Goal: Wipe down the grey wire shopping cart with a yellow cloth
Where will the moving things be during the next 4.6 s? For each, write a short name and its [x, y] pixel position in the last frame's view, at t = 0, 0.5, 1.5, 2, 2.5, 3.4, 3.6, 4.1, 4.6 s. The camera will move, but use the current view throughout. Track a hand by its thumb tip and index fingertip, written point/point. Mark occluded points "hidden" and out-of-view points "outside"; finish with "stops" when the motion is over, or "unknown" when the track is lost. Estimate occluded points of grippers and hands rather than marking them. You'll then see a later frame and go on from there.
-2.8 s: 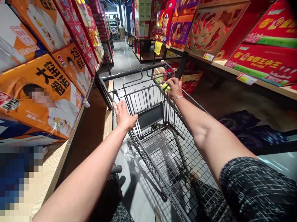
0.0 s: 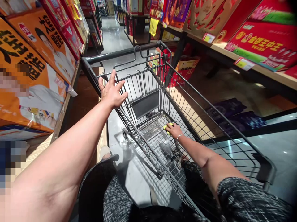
grey wire shopping cart: [165, 129] [165, 130] [165, 130] [164, 127] [167, 125] [166, 117] [165, 115] [159, 114] [155, 112]
yellow cloth: [168, 127] [193, 94] [154, 135] [161, 144] [191, 100] [161, 122] [157, 125] [140, 137] [179, 146]
left hand: [132, 93]/[129, 80] [133, 92]/[127, 78] [130, 89]/[127, 80] [132, 89]/[129, 79] [139, 91]/[135, 83] [151, 106]/[151, 107] [149, 103]/[147, 106] [142, 108]/[140, 106] [143, 121]/[140, 125]
right hand: [169, 132]/[165, 131] [181, 104]/[177, 103] [147, 141]/[146, 128] [166, 149]/[160, 148] [186, 109]/[183, 108] unknown

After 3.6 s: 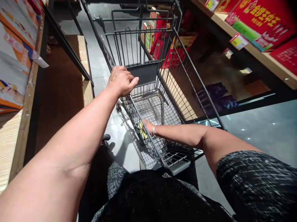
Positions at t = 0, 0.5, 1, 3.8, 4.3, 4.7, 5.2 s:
grey wire shopping cart: [155, 93] [149, 91] [145, 88] [150, 94] [149, 92] [150, 92] [152, 87]
yellow cloth: [147, 104] [130, 116] [166, 124] hidden hidden hidden [165, 146]
left hand: [139, 78]/[137, 83] [131, 81]/[129, 82] [132, 96]/[129, 102] [142, 96]/[141, 103] [142, 95]/[144, 101] [147, 98]/[147, 103] [147, 98]/[145, 103]

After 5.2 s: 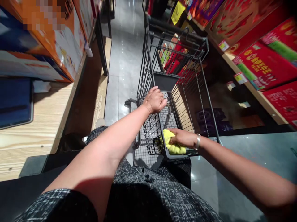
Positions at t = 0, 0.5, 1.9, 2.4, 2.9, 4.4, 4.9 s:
grey wire shopping cart: [173, 93] [174, 100] [200, 123] [212, 121] [218, 123] [215, 127] [224, 126]
yellow cloth: [173, 142] [176, 149] hidden [178, 104] [163, 108] [176, 103] [182, 119]
left hand: [166, 100]/[162, 105] [169, 105]/[161, 108] [164, 123]/[158, 111] [166, 110]/[174, 87] [157, 111]/[164, 106] [189, 94]/[183, 94] [169, 100]/[168, 76]
right hand: [169, 145]/[163, 139] [179, 150]/[176, 144] unknown

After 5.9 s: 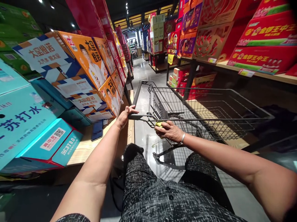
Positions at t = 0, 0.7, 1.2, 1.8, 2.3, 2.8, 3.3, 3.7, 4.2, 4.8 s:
grey wire shopping cart: [193, 114] [192, 116] [191, 115] [185, 117] [183, 116] [184, 115] [186, 114] stops
yellow cloth: [160, 126] [164, 121] [188, 118] [165, 133] [169, 141] [161, 132] [151, 120] [175, 139] [160, 121] [172, 133]
left hand: [129, 105]/[139, 114] [148, 122]/[146, 112] [149, 118]/[149, 114] [152, 115]/[149, 116] [123, 113]/[119, 108] unknown
right hand: [160, 133]/[156, 135] [164, 123]/[160, 121] [187, 122]/[184, 116] [164, 137]/[158, 138] [172, 142]/[166, 141] unknown

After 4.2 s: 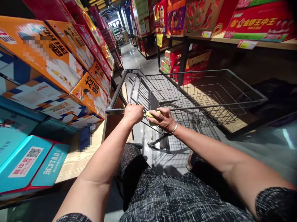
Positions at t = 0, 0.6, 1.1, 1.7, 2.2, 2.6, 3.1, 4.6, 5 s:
grey wire shopping cart: [181, 104] [179, 104] [177, 103] [169, 101] [160, 101] [158, 100] [157, 98] [160, 100] [157, 98]
yellow cloth: [152, 117] [167, 127] [172, 108] [170, 105] [199, 98] [168, 108] [171, 124] [192, 119] [209, 103]
left hand: [141, 111]/[141, 114] [144, 114]/[140, 115] [149, 117]/[147, 107] [155, 111]/[152, 107] [143, 107]/[141, 110] [156, 107]/[156, 105] [154, 109]/[154, 106] [174, 112]/[173, 104] [172, 111]/[172, 105]
right hand: [155, 121]/[147, 120] [170, 132]/[165, 131] [176, 112]/[168, 105] [174, 111]/[169, 101] [199, 104]/[194, 95] [170, 114]/[164, 110] [173, 124]/[169, 123] [192, 124]/[187, 121] [207, 109]/[202, 102]

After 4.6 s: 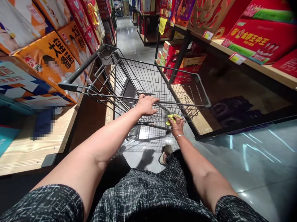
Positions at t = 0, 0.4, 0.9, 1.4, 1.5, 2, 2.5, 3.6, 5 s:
grey wire shopping cart: [146, 94] [144, 92] [142, 91] [143, 89] [144, 88] [148, 85] [148, 83] [141, 91] [135, 96]
yellow cloth: [173, 119] [192, 107] [167, 100] [192, 102] [188, 101] [171, 127] [179, 115] [157, 122] hidden
left hand: [157, 110]/[159, 101] [156, 109]/[157, 102] [156, 108]/[157, 103] [156, 105]/[157, 101] [154, 103]/[156, 100] [154, 93]/[152, 94] [150, 87]/[145, 93] [154, 114]/[155, 112] [124, 116]/[128, 115]
right hand: [172, 123]/[168, 120] [188, 113]/[186, 105] [171, 107]/[165, 97] [193, 107]/[190, 99] [188, 107]/[185, 98] [173, 129]/[168, 125] [178, 119]/[173, 116] [159, 129]/[151, 123] unknown

